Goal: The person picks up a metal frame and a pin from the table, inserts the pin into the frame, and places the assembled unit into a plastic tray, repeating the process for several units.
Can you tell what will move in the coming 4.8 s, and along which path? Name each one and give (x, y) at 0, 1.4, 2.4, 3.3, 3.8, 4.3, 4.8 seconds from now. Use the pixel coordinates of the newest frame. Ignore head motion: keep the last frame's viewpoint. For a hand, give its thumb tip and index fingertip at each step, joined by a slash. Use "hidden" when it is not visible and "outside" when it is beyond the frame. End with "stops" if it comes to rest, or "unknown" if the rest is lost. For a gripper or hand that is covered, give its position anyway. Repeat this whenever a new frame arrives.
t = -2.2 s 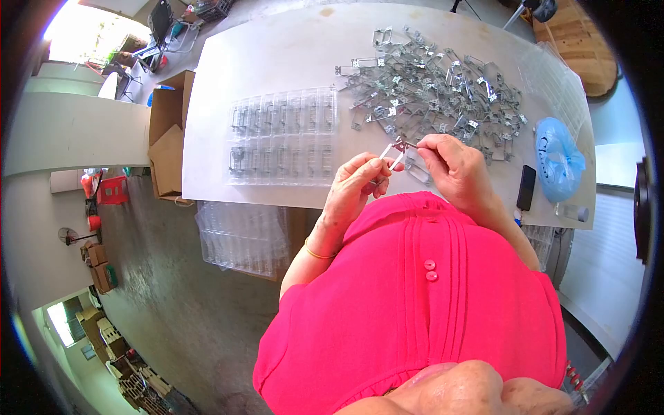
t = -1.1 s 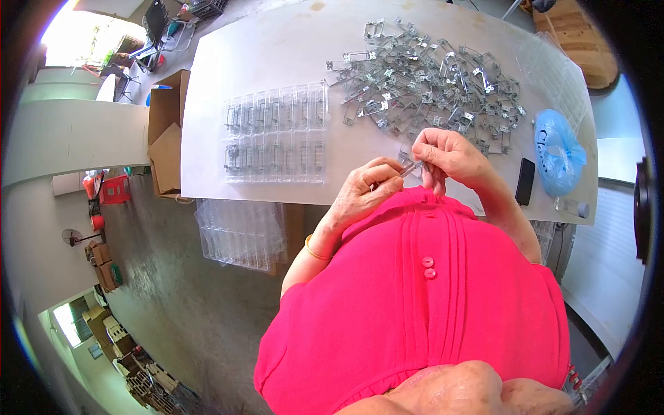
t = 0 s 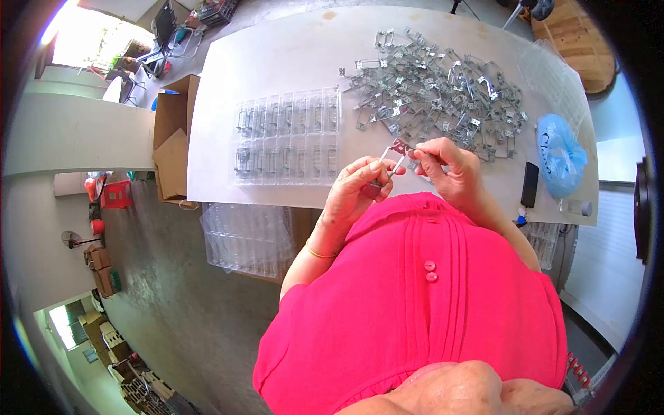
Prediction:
metal wire frame with end plates: (388, 165) (448, 138) (412, 150) (401, 174) (430, 152) (436, 159) (416, 154)
thin metal pin: (411, 148) (459, 125) (427, 138) (420, 151) (450, 138) (447, 140) (434, 135)
left hand: (375, 162)/(383, 177) (443, 144)/(445, 158) (400, 151)/(410, 160) (409, 184)/(408, 173) (407, 164)/(408, 151) (422, 176)/(424, 164) (404, 173)/(404, 167)
right hand: (422, 155)/(424, 152) (466, 122)/(451, 129) (434, 145)/(442, 141) (421, 158)/(418, 154) (451, 143)/(449, 137) (455, 141)/(453, 136) (435, 139)/(434, 134)

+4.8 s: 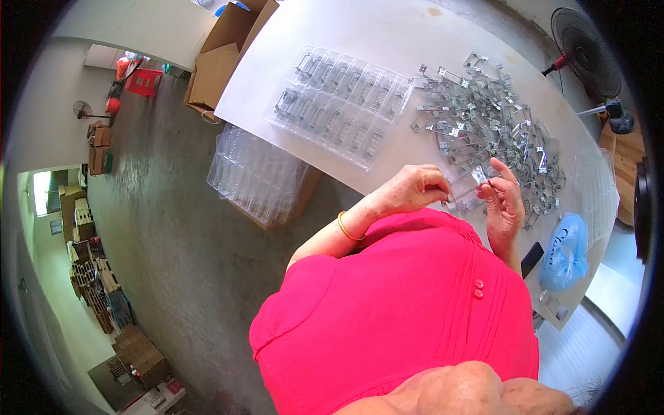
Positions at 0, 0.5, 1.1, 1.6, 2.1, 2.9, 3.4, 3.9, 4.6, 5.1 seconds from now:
metal wire frame with end plates: (464, 189) (340, 134) (342, 129) (344, 130) (346, 131) (346, 131) (346, 131) (346, 131) hidden hidden
metal wire frame with end plates: hidden hidden hidden hidden hidden hidden (455, 158) (514, 198) (515, 212) (504, 184)
thin metal pin: (489, 183) (471, 185) (460, 181) (457, 185) (485, 189) (518, 239) (532, 242) (536, 231) (535, 213) (522, 183)
left hand: (444, 198)/(447, 194) (341, 138)/(340, 138) (344, 135)/(341, 134) (344, 135)/(341, 134) (386, 160)/(375, 165) (443, 185)/(437, 179) (456, 182)/(452, 168) (517, 196)/(520, 196) (521, 202)/(518, 214) (508, 181)/(503, 175)
right hand: (487, 187)/(489, 183) (470, 191)/(472, 187) (459, 190)/(462, 186) (458, 193)/(461, 188) (477, 198)/(476, 188) (515, 247)/(509, 246) (531, 251)/(526, 250) (537, 242)/(533, 236) (536, 225)/(535, 222) (525, 191)/(523, 187)

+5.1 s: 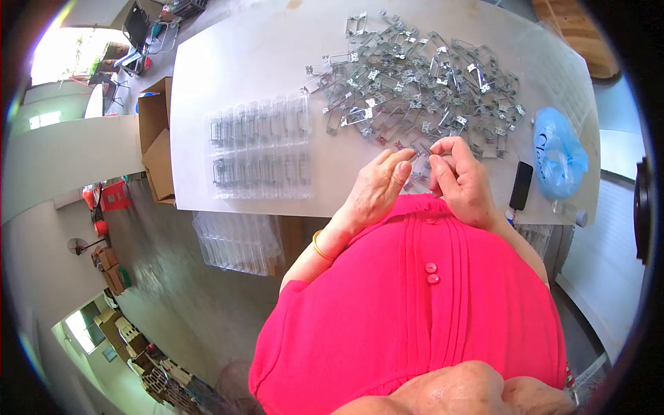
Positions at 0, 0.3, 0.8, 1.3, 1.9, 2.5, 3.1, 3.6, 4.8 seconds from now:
metal wire frame with end plates: (411, 166) (406, 161) (435, 201) (444, 214) (465, 204) (432, 170) (438, 177) (424, 209) (437, 227)
thin metal pin: (431, 153) (412, 151) (466, 144) (478, 202) (470, 184) (439, 161) (448, 179) (458, 199) (445, 222)
left hand: (409, 164)/(410, 152) (404, 165)/(406, 157) (434, 200)/(440, 200) (437, 205)/(462, 211) (458, 212)/(457, 190) (428, 178)/(426, 166) (426, 188)/(433, 188) (415, 197)/(447, 203) (434, 238)/(433, 218)
right hand: (438, 160)/(436, 156) (423, 149)/(415, 147) (468, 147)/(466, 152) (488, 212)/(490, 205) (478, 193)/(470, 178) (453, 156)/(441, 161) (457, 139)/(455, 144) (471, 206)/(478, 204) (450, 227)/(439, 212)

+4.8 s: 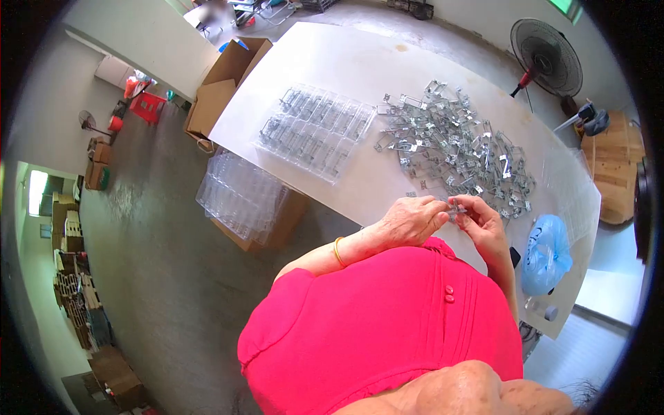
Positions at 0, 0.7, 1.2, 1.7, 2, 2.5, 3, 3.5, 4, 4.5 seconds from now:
metal wire frame with end plates: (449, 212) (402, 193) (395, 194) (393, 196) (406, 198) (435, 198) (439, 197) (424, 170) (387, 171) (383, 181)
thin metal pin: (456, 209) hidden hidden hidden hidden (450, 186) (455, 191) (448, 176) (421, 157) (399, 155)
left hand: (445, 217)/(447, 207) (398, 200)/(390, 196) (385, 197)/(373, 198) (382, 202)/(375, 204) (398, 209)/(386, 207) (432, 199)/(432, 206) (439, 187)/(440, 201) (407, 166)/(428, 153) (379, 144)/(408, 166) (382, 162)/(404, 179)
right hand: (459, 215)/(455, 198) (408, 198)/(405, 182) (404, 202)/(402, 182) (405, 187)/(401, 187) (418, 192)/(415, 190) (462, 182)/(460, 180) (461, 195)/(464, 192) (454, 177)/(457, 178) (436, 161)/(437, 158) (411, 167)/(416, 163)

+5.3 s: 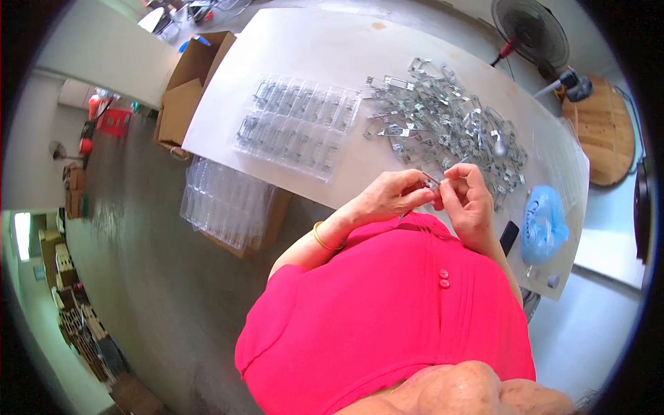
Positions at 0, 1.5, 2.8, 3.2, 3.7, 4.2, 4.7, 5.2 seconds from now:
metal wire frame with end plates: (423, 189) (389, 185) (419, 192) (422, 197) (418, 194) (415, 176) (407, 171) (419, 171)
thin metal pin: (432, 178) (411, 161) (471, 171) (450, 176) (437, 178) (436, 166) (426, 152) (438, 146)
left hand: (431, 193)/(433, 192) (383, 160)/(409, 175) (433, 175)/(441, 187) (431, 172)/(448, 183) (433, 186)/(437, 184) (413, 179)/(407, 159) (397, 162)/(396, 151) (396, 175)/(402, 163)
right hand: (447, 187)/(446, 181) (427, 172)/(432, 168) (471, 172)/(471, 175) (459, 184)/(464, 179) (446, 182)/(451, 185) (440, 174)/(436, 178) (425, 160)/(427, 159) (439, 153)/(440, 153)

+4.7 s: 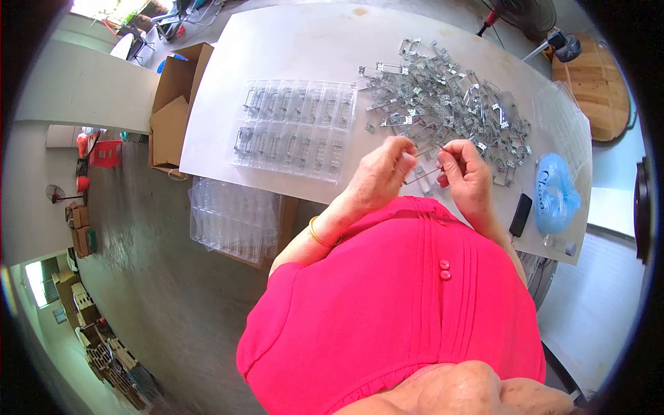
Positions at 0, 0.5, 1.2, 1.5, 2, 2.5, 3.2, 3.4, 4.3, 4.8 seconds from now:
metal wire frame with end plates: (421, 166) (433, 164) (398, 167) (358, 164) (312, 113) (312, 109) (313, 106) stops
metal wire frame with end plates: hidden hidden (420, 177) (420, 177) (420, 177) (420, 177) (420, 177) (420, 177) (422, 181) (407, 182)
thin metal pin: (442, 148) (452, 139) (444, 137) (422, 161) (423, 167) (419, 170) (418, 173) (422, 173) (495, 178) (492, 167)
left hand: (414, 163)/(411, 151) (414, 177)/(418, 163) (394, 168)/(391, 168) (357, 161)/(356, 161) (313, 110)/(311, 112) (314, 108)/(311, 109) (312, 112)/(312, 112) (314, 110)/(312, 109) (432, 196)/(428, 186) (410, 179)/(407, 175)
right hand: (442, 157)/(444, 156) (455, 147)/(455, 146) (448, 142)/(447, 142) (428, 164)/(428, 162) (426, 171)/(428, 170) (424, 173)/(425, 173) (425, 177)/(426, 177) (429, 178)/(429, 178) (498, 185)/(492, 187) (494, 175)/(490, 177)

